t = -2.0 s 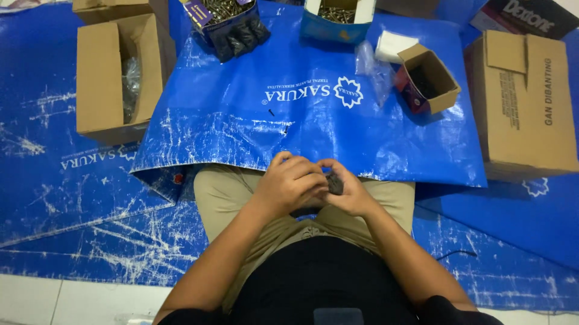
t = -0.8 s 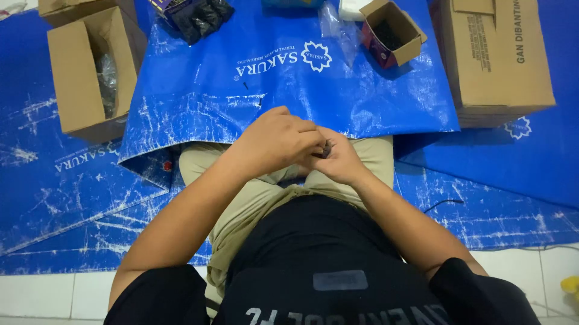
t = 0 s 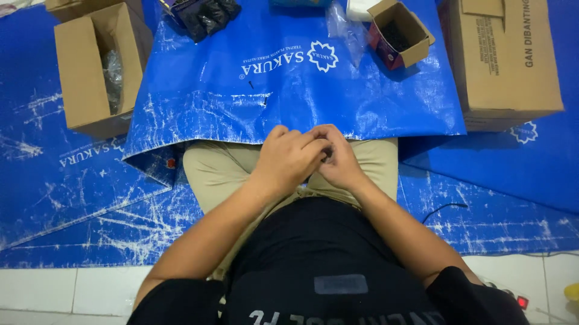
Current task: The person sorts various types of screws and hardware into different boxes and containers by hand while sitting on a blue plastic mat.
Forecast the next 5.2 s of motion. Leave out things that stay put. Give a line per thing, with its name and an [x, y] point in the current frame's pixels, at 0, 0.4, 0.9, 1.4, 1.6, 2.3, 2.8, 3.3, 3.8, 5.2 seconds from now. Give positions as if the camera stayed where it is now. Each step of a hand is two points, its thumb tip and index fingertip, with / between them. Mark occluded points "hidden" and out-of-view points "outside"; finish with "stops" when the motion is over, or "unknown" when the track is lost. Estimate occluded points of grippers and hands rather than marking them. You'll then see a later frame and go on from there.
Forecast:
small clear bag of black screws: [326, 153] [322, 150] [355, 125] [344, 131] [340, 136] [342, 137] [343, 139] [334, 135] [332, 123] [352, 60]
single black screw: [265, 101] [265, 101] [269, 101] [342, 120] hidden hidden hidden hidden hidden hidden
left hand: [326, 151]/[326, 143] [309, 128]/[313, 117] [267, 102]/[267, 102] [338, 125]/[340, 113] [329, 118]/[333, 106] [265, 94]/[264, 91] [343, 134]/[348, 116] [340, 136]/[336, 128] [346, 129]/[347, 113] [369, 56]/[365, 56]
right hand: [315, 161]/[311, 139] [308, 155]/[312, 142] [335, 123]/[348, 112] [328, 131]/[333, 124] [321, 139]/[328, 128] [324, 139]/[328, 131] [328, 137]/[329, 125] [327, 144]/[327, 129] [328, 133]/[330, 131] [395, 52]/[378, 35]

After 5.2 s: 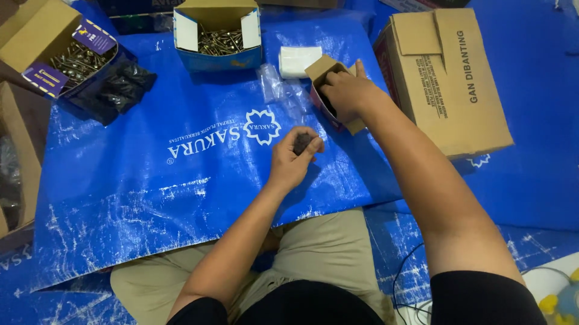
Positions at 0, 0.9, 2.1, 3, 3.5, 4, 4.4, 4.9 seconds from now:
small clear bag of black screws: [302, 144] [313, 144] [319, 144] [315, 141] [314, 139] [285, 155] [220, 183] [188, 199]
bunch of black screws: hidden hidden hidden hidden [347, 87] [292, 132] [206, 180] [183, 185]
left hand: [321, 139]/[316, 138] [333, 143]/[326, 127] [338, 146]/[330, 129] [332, 142]/[325, 131] [329, 142]/[325, 127] [310, 153]/[295, 142] [237, 176]/[226, 173] [205, 191]/[195, 187]
right hand: [347, 110]/[327, 91] [344, 105]/[325, 91] [350, 104]/[333, 100] [350, 98]/[340, 92] [344, 95]/[344, 84] [295, 140]/[294, 120] [222, 177]/[218, 162] [203, 182]/[199, 169]

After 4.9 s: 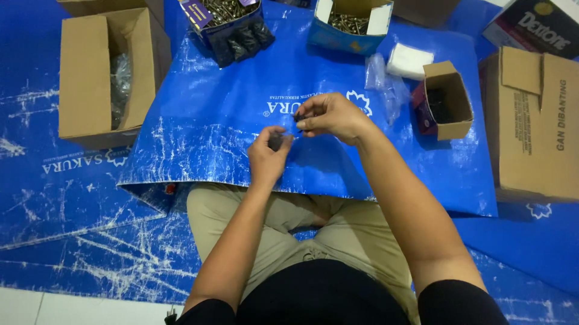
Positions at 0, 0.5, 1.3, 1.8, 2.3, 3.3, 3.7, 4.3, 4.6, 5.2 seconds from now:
small clear bag of black screws: [275, 141] [246, 156] [314, 180] [338, 204] [342, 204] [341, 187] [350, 142] [344, 145] [341, 144] [346, 146]
bunch of black screws: [297, 117] [283, 131] [290, 131] [290, 131] [290, 131] [290, 131] [287, 128] [286, 132] hidden hidden
left hand: [292, 138]/[284, 132] [262, 150]/[255, 147] [336, 185]/[315, 168] [342, 217]/[343, 203] [355, 224]/[342, 215] [354, 184]/[345, 176] [290, 137]/[290, 125] [292, 125]/[292, 123] [338, 130]/[343, 125] [348, 136]/[355, 136]
right hand: [300, 126]/[299, 115] [288, 134]/[282, 130] [302, 204]/[298, 157] [320, 213]/[318, 193] [320, 217]/[321, 193] [316, 193]/[320, 176] [329, 137]/[337, 134] [322, 142]/[338, 131] [320, 142]/[333, 132] [320, 142]/[331, 138]

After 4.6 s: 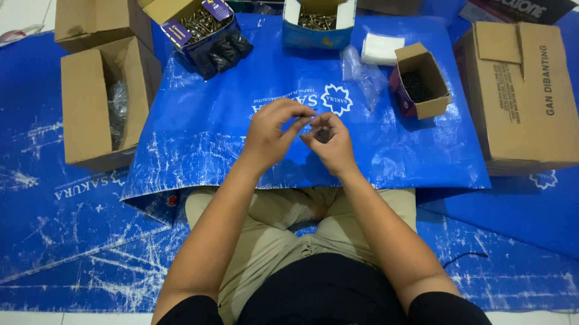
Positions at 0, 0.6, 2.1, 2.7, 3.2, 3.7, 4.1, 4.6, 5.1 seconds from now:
small clear bag of black screws: [323, 135] [324, 135] [321, 139] [324, 141] [327, 138] [322, 142] [321, 144] [328, 146] [328, 144]
left hand: [309, 119]/[314, 114] [319, 124]/[326, 123] [328, 141]/[323, 136] [288, 110]/[289, 104] [324, 151]/[313, 148] [317, 155]/[312, 154] [317, 158]/[314, 158] [305, 126]/[304, 114] [277, 132]/[275, 123]
right hand: [303, 136]/[314, 126] [303, 136]/[312, 131] [302, 149]/[314, 125] [301, 143]/[314, 134] [307, 139]/[332, 110] [311, 153]/[328, 111] [305, 157]/[327, 113] [307, 148]/[322, 125] [309, 146]/[319, 141]

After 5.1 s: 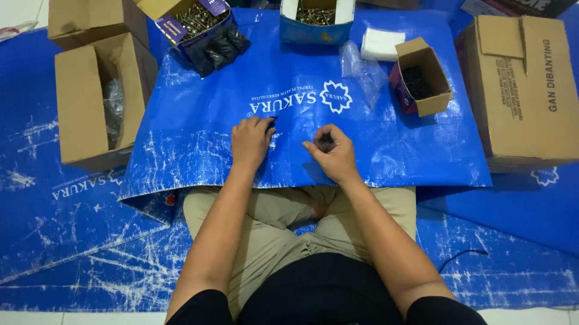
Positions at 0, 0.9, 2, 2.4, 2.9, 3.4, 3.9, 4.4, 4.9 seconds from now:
small clear bag of black screws: [325, 143] [325, 143] [321, 148] [320, 146] [302, 155] [252, 155] [228, 138] [222, 84] [234, 92]
bunch of black screws: [271, 124] hidden [253, 115] [253, 115] [253, 115] [253, 115] [260, 118] [267, 120] [253, 114]
left hand: [273, 131]/[271, 121] [280, 117]/[277, 118] [315, 138]/[324, 127] [316, 150]/[315, 131] [296, 157]/[284, 144] [270, 151]/[259, 145] [244, 130]/[228, 119] [242, 75]/[226, 62] [251, 86]/[240, 75]
right hand: [305, 144]/[315, 140] [301, 147]/[312, 136] [294, 149]/[305, 145] [304, 153]/[311, 133] [298, 166]/[298, 149] [273, 154]/[274, 132] [247, 125]/[241, 105] [277, 115]/[270, 119] [266, 77]/[261, 68]

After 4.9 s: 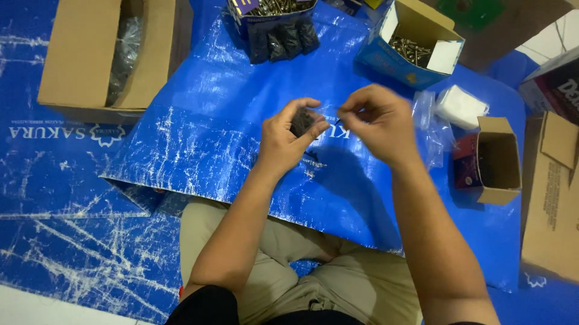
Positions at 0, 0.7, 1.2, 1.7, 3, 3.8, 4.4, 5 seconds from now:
small clear bag of black screws: [302, 122] [306, 127] [300, 127] [293, 137] [290, 126] [296, 129] [296, 128] [292, 125]
left hand: [327, 125]/[317, 105] [331, 132]/[321, 113] [323, 129]/[314, 108] [305, 152]/[312, 135] [315, 125]/[304, 121] [321, 132]/[309, 116] [318, 129]/[309, 117] [316, 125]/[306, 115]
right hand: [344, 118]/[347, 108] [327, 99]/[336, 98] [301, 125]/[310, 110] [306, 135]/[305, 137] [323, 154]/[319, 152] [325, 107]/[330, 96] [313, 109]/[315, 85] [327, 121]/[322, 105]

